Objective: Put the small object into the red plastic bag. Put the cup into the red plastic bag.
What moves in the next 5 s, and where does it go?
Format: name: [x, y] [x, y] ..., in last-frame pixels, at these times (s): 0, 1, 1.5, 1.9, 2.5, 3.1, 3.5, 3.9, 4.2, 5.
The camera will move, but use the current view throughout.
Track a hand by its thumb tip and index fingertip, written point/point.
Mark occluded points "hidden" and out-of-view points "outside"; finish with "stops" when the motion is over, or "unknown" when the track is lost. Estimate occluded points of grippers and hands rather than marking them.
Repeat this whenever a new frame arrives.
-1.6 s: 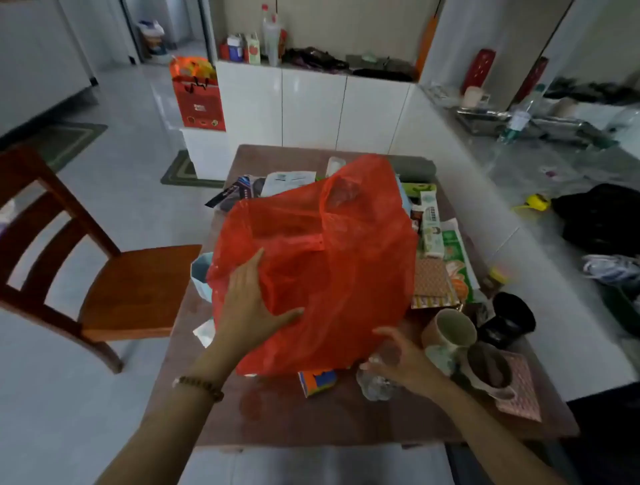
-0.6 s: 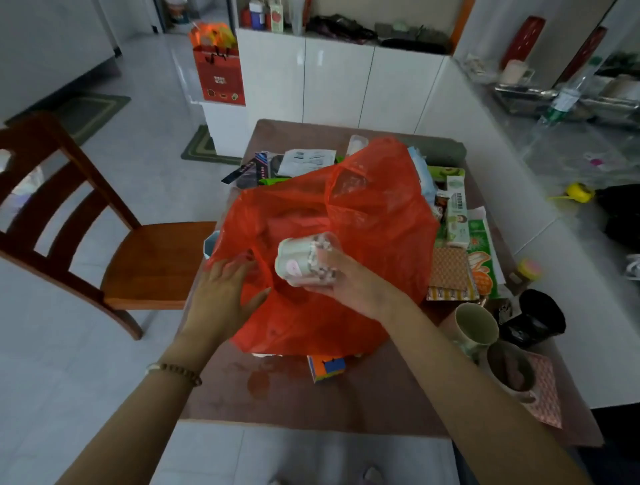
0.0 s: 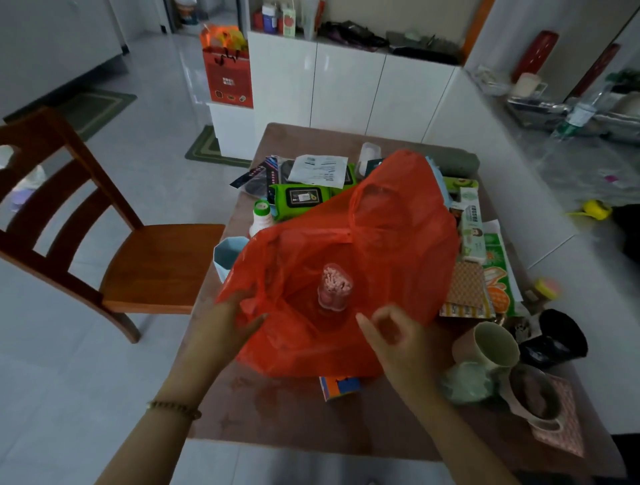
red plastic bag: [340, 275] [349, 281] [353, 286] [353, 282] [358, 275] [354, 279] [354, 279] [354, 279] [364, 275] [359, 267]
Rubik's cube: [340, 386] [326, 317] [330, 320] [330, 320] [330, 320] [330, 320] [330, 320] hidden hidden hidden
small pale green plastic case: [467, 383] [467, 383] [460, 377] [341, 295] [351, 277] [358, 263] stops
cream cup: [487, 348] [487, 348] [487, 348] [487, 348] [487, 348] [481, 349] [442, 296] [284, 277] [327, 250] [385, 257]
translucent brown mug: [530, 396] [530, 396] [530, 396] [530, 396] [536, 381] [522, 390] [500, 365] [348, 297] [410, 244] [384, 229]
left hand: [269, 314]/[257, 291] [276, 314]/[283, 304] [312, 305]/[289, 285] [301, 304]/[284, 288] [414, 293]/[387, 268] [493, 369]/[493, 322] [472, 293]/[453, 269] [297, 237]/[296, 244] [328, 208]/[327, 228] [450, 233]/[451, 240]
right hand: [358, 319]/[366, 329] [345, 311]/[343, 304] [441, 382]/[468, 360] [347, 292]/[359, 282] [512, 354]/[523, 335] [516, 407]/[533, 368] [542, 336]/[519, 318] [356, 255]/[344, 276] [428, 220]/[419, 227] [536, 253]/[500, 248]

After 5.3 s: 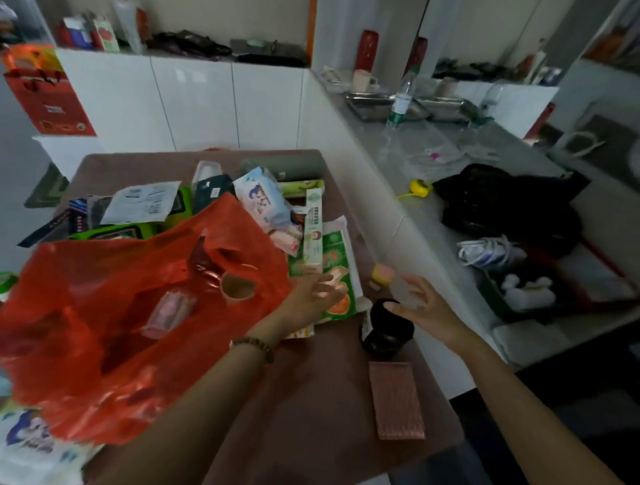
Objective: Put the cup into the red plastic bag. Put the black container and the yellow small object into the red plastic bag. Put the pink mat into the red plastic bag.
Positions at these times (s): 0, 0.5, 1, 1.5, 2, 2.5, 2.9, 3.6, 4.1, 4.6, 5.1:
red plastic bag: [140, 320] [140, 320] [140, 320] [140, 320] [140, 320] [140, 320] [140, 320] [146, 325] [100, 331] [153, 331] [138, 323]
black container: [386, 327] [382, 310] [331, 276] [145, 277] [135, 307] [126, 314] stops
small yellow-lidded jar: [380, 279] [386, 273] [378, 272] [222, 281] [203, 306] hidden hidden hidden hidden hidden hidden
pink mat: [396, 400] [396, 400] [396, 400] [396, 399] [395, 399] [395, 398] [350, 335] [307, 275] [186, 275] outside [104, 282]
tan and striped mats: [300, 331] [300, 331] [300, 331] [300, 331] [300, 331] [299, 303] [300, 305] [285, 297] [144, 294] outside [80, 293]
left hand: [344, 294]/[333, 280] [391, 317]/[373, 299] [337, 279]/[333, 271] [154, 267]/[151, 279] [139, 287]/[118, 288] [324, 332]/[310, 353] [287, 308]/[293, 311] [128, 250]/[153, 242] [121, 272]/[166, 274] outside/[34, 276] [111, 286]/[121, 279]
right hand: [385, 306]/[397, 278] [391, 281]/[380, 281] [372, 275]/[379, 260] [217, 259]/[211, 256] [195, 276]/[200, 272] [377, 382]/[386, 369] [345, 327]/[344, 330] [308, 262]/[311, 260] [184, 267]/[200, 253] [152, 287]/[177, 303] [243, 185]/[252, 206]

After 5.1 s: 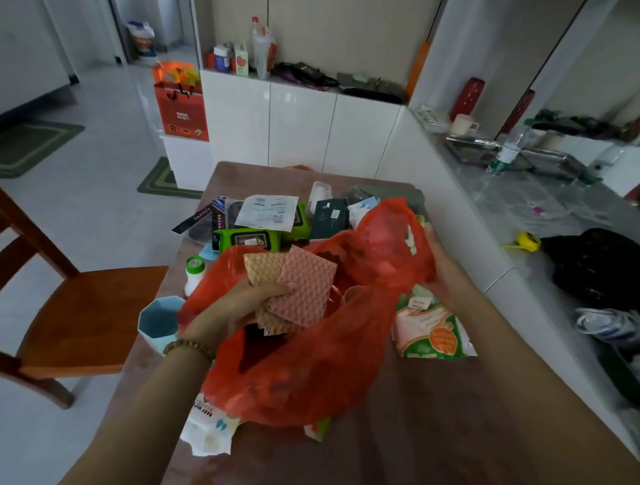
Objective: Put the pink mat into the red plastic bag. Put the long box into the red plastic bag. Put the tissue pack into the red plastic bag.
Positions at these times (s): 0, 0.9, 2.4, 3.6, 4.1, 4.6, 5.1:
red plastic bag: [315, 325] [339, 302] [318, 347] [313, 340] [324, 316] [318, 336] [318, 336]
pink mat: [303, 286] hidden [348, 313] stops
tan and striped mats: [266, 288] hidden [323, 320] stops
long white and green box: [420, 298] [429, 259] [362, 299] [307, 229] [295, 289] [355, 345] [355, 345]
white and yellow tissue pack: [210, 424] [210, 424] [210, 424] [210, 424] [210, 424] [204, 406] [204, 400]
small green, white and orange item: [318, 430] [318, 430] [318, 430] [318, 430] [318, 430] [308, 422] [300, 416]
left hand: [297, 289]/[296, 283] [423, 247]/[423, 264] [245, 304]/[222, 285] [237, 257]/[243, 275] [222, 259]/[233, 280] [191, 375]/[173, 373] [221, 385]/[180, 398]
right hand: [422, 224]/[401, 239] [442, 264]/[433, 272] [360, 282]/[354, 282] [301, 244]/[299, 206] [284, 308]/[274, 283] [269, 441]/[262, 439] [299, 433]/[308, 421]

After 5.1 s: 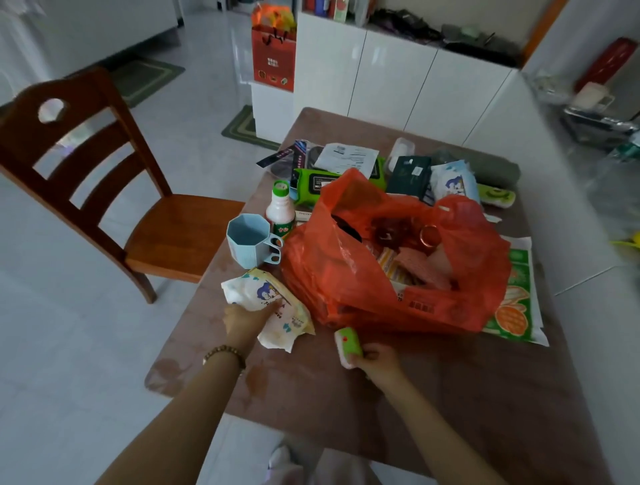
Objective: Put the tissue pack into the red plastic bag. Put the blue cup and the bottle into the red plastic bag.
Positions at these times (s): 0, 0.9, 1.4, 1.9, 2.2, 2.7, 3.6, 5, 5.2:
red plastic bag: [390, 260] [390, 260] [397, 262] [401, 258] [393, 255] [393, 255] [393, 255] [393, 276] [392, 277]
white and yellow tissue pack: [269, 308] [273, 228] [411, 225] [388, 240] [395, 241] stops
small green, white and orange item: [348, 347] [309, 234] [453, 230] [383, 238] [378, 238] [371, 240] stops
light blue cup: [251, 240] [251, 240] [251, 240] [251, 240] [257, 233] [244, 218] [342, 112] [377, 188] [377, 188]
white bottle with green cap: [281, 210] [281, 210] [281, 210] [281, 210] [281, 210] [281, 210] [315, 146] [374, 230] [377, 241]
left hand: [286, 298]/[248, 304] [295, 218]/[283, 195] [355, 213]/[321, 178] [316, 206]/[321, 208] [276, 210]/[255, 187] [250, 229]/[241, 193] [327, 97]/[325, 92] [340, 254]/[308, 224] [324, 252]/[307, 240]
right hand: [345, 361]/[355, 353] [320, 213]/[314, 208] [451, 209]/[428, 206] [408, 224]/[406, 210] [309, 183]/[301, 171] [262, 218]/[256, 224] [299, 143]/[313, 120] [378, 199]/[372, 207] [377, 209]/[374, 211]

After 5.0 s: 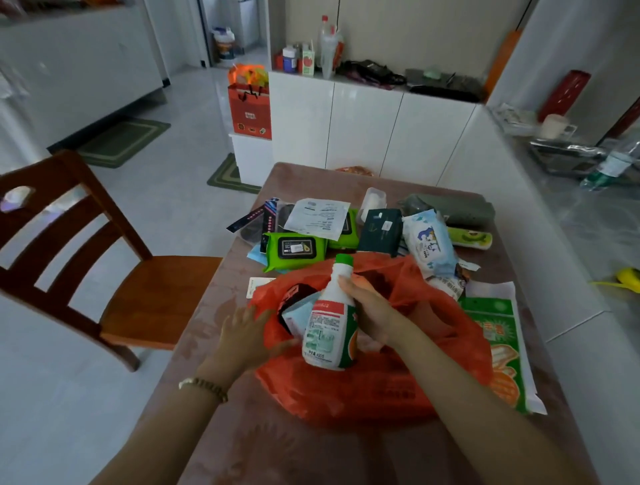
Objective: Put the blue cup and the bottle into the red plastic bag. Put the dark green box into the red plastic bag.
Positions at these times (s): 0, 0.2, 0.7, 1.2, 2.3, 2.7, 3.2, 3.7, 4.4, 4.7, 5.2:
red plastic bag: [370, 345] [370, 344] [358, 339] [358, 342] [357, 343] [357, 343] [357, 343] [356, 360] [362, 349] [359, 341] [371, 351]
white bottle with green cap: [332, 316] [339, 324] [352, 300] [352, 335] stops
dark green box: [380, 232] [380, 232] [380, 232] [380, 232] [424, 226] [428, 219] [387, 194] [310, 248] [330, 256] [364, 256] [417, 314]
light blue wipes pack: [429, 243] [429, 243] [429, 243] [429, 243] hidden hidden [405, 249] [351, 296] [359, 314] [378, 318] [389, 314]
left hand: [302, 342]/[272, 301] [286, 338]/[270, 321] [258, 277]/[280, 282] [298, 254]/[287, 254] [434, 213]/[422, 224] [431, 206]/[439, 215] [393, 189]/[399, 198] [296, 244]/[322, 246] [313, 257]/[342, 259] [353, 258]/[372, 265] [428, 321]/[406, 287]
right hand: [334, 281]/[329, 290] [337, 288]/[334, 290] [342, 295]/[338, 292] [370, 234]/[360, 236] [430, 215]/[437, 215] [433, 208]/[440, 202] [401, 174]/[395, 180] [396, 291]/[395, 320] [449, 266]/[441, 272] [522, 215]/[493, 237] [544, 183]/[529, 193]

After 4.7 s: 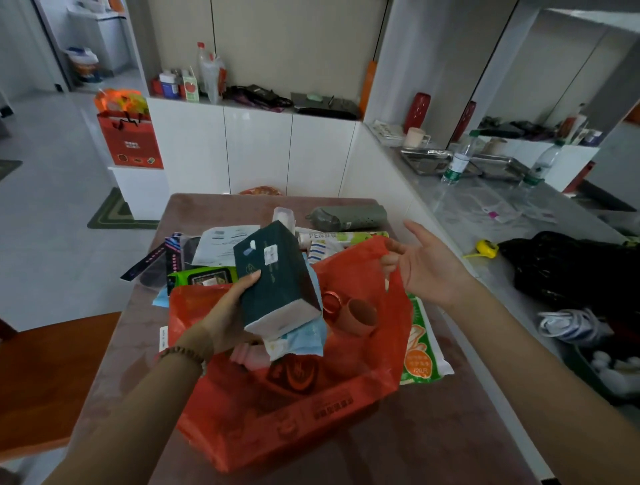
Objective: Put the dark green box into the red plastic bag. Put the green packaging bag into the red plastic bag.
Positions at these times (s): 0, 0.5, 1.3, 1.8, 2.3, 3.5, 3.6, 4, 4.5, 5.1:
red plastic bag: [295, 360] [309, 366] [289, 384] [277, 381] [259, 368] [282, 357] [286, 354] [296, 354] [313, 350] [307, 358]
dark green box: [277, 280] [340, 320] [369, 334] stops
light blue wipes pack: [302, 336] [315, 328] [340, 328] [340, 328] [340, 328] hidden hidden hidden hidden hidden
green disposable glove packet: [421, 345] [421, 345] [421, 345] [421, 345] [411, 328] [352, 439] [340, 437] [292, 354] [290, 339] [257, 338]
left hand: [266, 286]/[288, 286] [349, 324]/[326, 297] [246, 292]/[246, 298] [352, 247]/[346, 249] [380, 248]/[372, 253] [195, 340]/[199, 346] [190, 326]/[195, 345] [184, 317]/[181, 314] [193, 378]/[182, 385] [147, 308]/[168, 326]
right hand: [399, 219]/[383, 240] [409, 191]/[401, 200] [342, 251]/[336, 255] [419, 260]/[411, 270] [398, 329]/[402, 331] [357, 412]/[347, 408] [346, 416]/[338, 412] [303, 335]/[303, 335] [303, 321]/[307, 321] [278, 284]/[292, 272]

